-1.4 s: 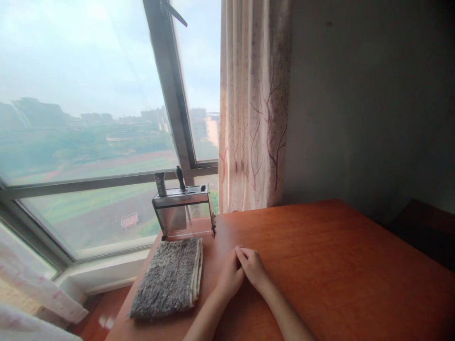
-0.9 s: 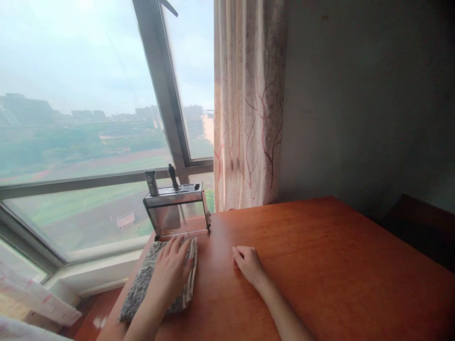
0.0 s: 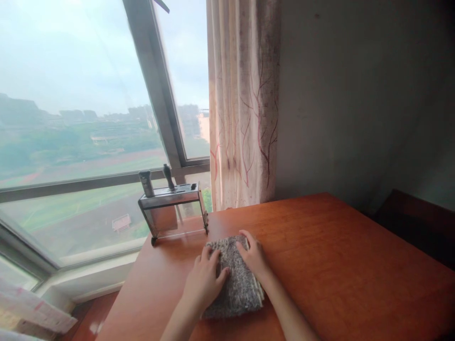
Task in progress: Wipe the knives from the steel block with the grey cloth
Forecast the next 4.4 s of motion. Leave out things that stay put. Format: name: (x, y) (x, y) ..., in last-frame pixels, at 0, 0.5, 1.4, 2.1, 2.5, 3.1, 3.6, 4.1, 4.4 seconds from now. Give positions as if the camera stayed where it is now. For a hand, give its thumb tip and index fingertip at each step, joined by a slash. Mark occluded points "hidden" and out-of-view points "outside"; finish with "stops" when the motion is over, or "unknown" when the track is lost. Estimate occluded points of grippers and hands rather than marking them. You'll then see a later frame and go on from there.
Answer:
grey folded cloth: (232, 278) (234, 279) (234, 279) (234, 279) (231, 285) (238, 273) (236, 278) (233, 291) (232, 289)
steel knife block: (175, 213) (175, 213) (199, 215) (221, 213) stops
black-handled cleaver: (157, 207) (157, 207) (184, 208) (207, 207) stops
left hand: (224, 268)/(220, 255) (159, 231)/(155, 224) (181, 227)/(175, 211) (205, 242)/(201, 233) (216, 254)/(212, 241) (214, 248)/(215, 239) (210, 250)/(209, 238) (207, 250)/(205, 241) (201, 253)/(197, 265)
right hand: (240, 243)/(239, 233) (235, 229)/(233, 218) unknown

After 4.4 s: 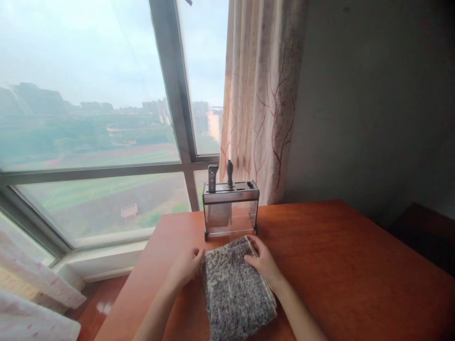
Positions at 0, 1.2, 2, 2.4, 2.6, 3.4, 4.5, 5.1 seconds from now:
grey folded cloth: (237, 288) (229, 276) (233, 270) stops
black-handled cleaver: (217, 203) (217, 203) (217, 203) (217, 203) (217, 203) (218, 198) (212, 154) (198, 172)
left hand: (208, 248)/(203, 260) (212, 250)/(217, 237) (218, 251)/(218, 240) (219, 248)/(219, 238) (219, 247)/(220, 237) (221, 182)/(218, 174) (212, 119)/(208, 113) (191, 138)/(186, 134)
right hand: (246, 257)/(245, 237) (260, 242)/(242, 248) (257, 244)/(246, 243) (258, 254)/(242, 251) (253, 261)/(241, 251) (248, 256)/(240, 251) stops

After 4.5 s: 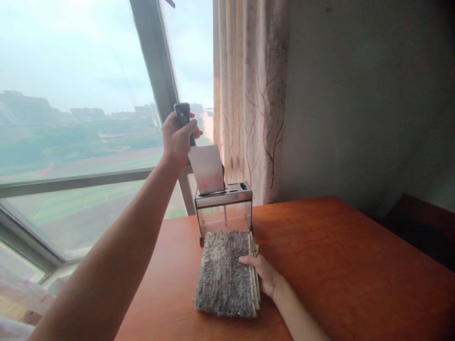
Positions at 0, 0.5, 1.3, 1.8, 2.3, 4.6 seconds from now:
grey folded cloth: (227, 273) (227, 273) (229, 276) (239, 279) (244, 275) (240, 252)
black-handled cleaver: (200, 158) (186, 177) (215, 253) (226, 256) (231, 253) (245, 260)
left hand: (198, 122)/(193, 117) (176, 143)/(171, 139) (185, 244)/(181, 246) (190, 249)/(194, 241) (200, 250)/(213, 252) (215, 255)/(220, 259)
right hand: (241, 261)/(234, 255) (241, 261)/(234, 255) (250, 247)/(236, 245) (255, 246)/(242, 244) (259, 244)/(245, 242) (259, 244)/(247, 242)

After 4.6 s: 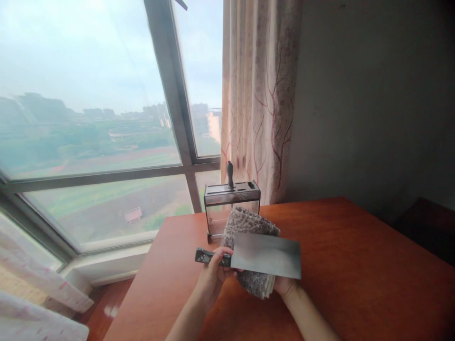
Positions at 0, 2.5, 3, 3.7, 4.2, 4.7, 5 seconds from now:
grey folded cloth: (249, 249) hidden (258, 269) (241, 274) (255, 261) (248, 269) (255, 266)
black-handled cleaver: (254, 257) (254, 264) (234, 251) (246, 255) (215, 241) (226, 241) (232, 239)
left hand: (224, 251)/(230, 255) (221, 249)/(221, 238) (198, 246)/(200, 234) (212, 250)/(215, 241) (183, 244)/(189, 236) (194, 243)/(201, 238) (197, 242)/(208, 237)

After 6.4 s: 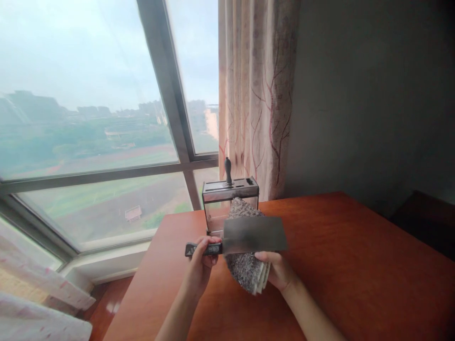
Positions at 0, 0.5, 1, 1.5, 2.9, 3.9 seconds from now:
grey folded cloth: (247, 254) (240, 262) (254, 252) (255, 252) (248, 257) (266, 242)
black-handled cleaver: (242, 239) (251, 244) (238, 235) (238, 234) (250, 239) (229, 234)
left hand: (209, 241)/(214, 243) (217, 244)/(224, 247) (203, 238)/(209, 240) (204, 238)/(208, 240) (213, 244)/(218, 246) (193, 238)/(198, 240)
right hand: (258, 255)/(248, 240) (254, 266)/(239, 252) (264, 251)/(256, 239) (265, 252)/(256, 236) (259, 258)/(251, 257) (276, 239)/(266, 231)

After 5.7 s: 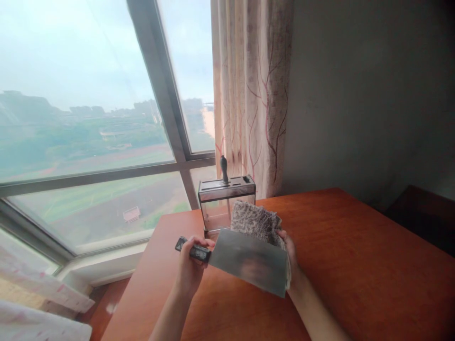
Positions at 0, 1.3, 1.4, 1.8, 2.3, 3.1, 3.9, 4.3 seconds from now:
grey folded cloth: (259, 232) (267, 231) (264, 234) (251, 242) (268, 229) (270, 228) (248, 243) (264, 231)
black-handled cleaver: (238, 260) (234, 237) (231, 239) (219, 249) (232, 235) (231, 233) (212, 248) (230, 235)
left hand: (197, 238)/(203, 245) (210, 238)/(217, 240) (211, 238)/(218, 241) (219, 241)/(225, 240) (208, 237)/(214, 238) (206, 238)/(211, 238) (214, 239)/(220, 240) (207, 237)/(214, 239)
right hand: (276, 230)/(260, 234) (257, 250)/(256, 227) (250, 253)/(248, 228) (239, 263)/(233, 237) (259, 245)/(255, 223) (265, 243)/(258, 222) (244, 260)/(231, 241) (256, 247)/(248, 227)

